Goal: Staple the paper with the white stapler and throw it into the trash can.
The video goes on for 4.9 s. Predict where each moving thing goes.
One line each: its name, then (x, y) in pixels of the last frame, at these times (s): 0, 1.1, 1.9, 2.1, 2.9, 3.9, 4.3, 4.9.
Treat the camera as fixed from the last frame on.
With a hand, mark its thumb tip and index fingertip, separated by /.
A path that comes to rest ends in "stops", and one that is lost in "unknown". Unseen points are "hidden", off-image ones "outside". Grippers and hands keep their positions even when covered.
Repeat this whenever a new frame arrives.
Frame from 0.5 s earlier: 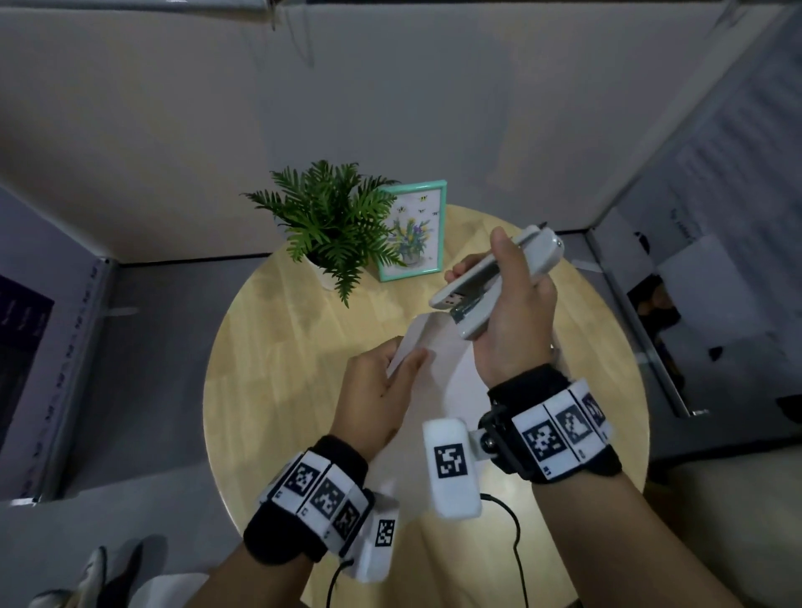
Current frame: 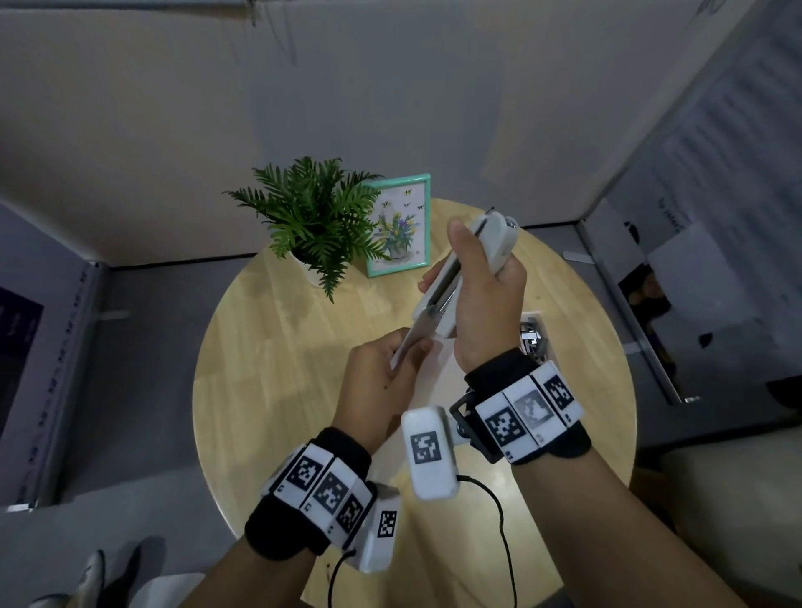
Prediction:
white stapler: (466, 270) (534, 268) (542, 319) (538, 319) (530, 320) (476, 356) (464, 370) (432, 403)
white paper sheets: (424, 386) (422, 380) (460, 289) (464, 293) (461, 300) (376, 409) (379, 415) (165, 425)
left hand: (429, 338)/(438, 362) (404, 323)/(411, 299) (391, 317)/(442, 275) (396, 317)/(449, 278) (398, 327)/(450, 281) (283, 335)/(290, 333) (277, 337)/(287, 327) (91, 464)/(78, 433)
right hand: (451, 226)/(442, 254) (498, 238)/(509, 246) (486, 307)/(508, 310) (478, 305)/(500, 308) (472, 298)/(495, 297) (465, 344)/(479, 359) (451, 322)/(430, 346) (223, 423)/(223, 402)

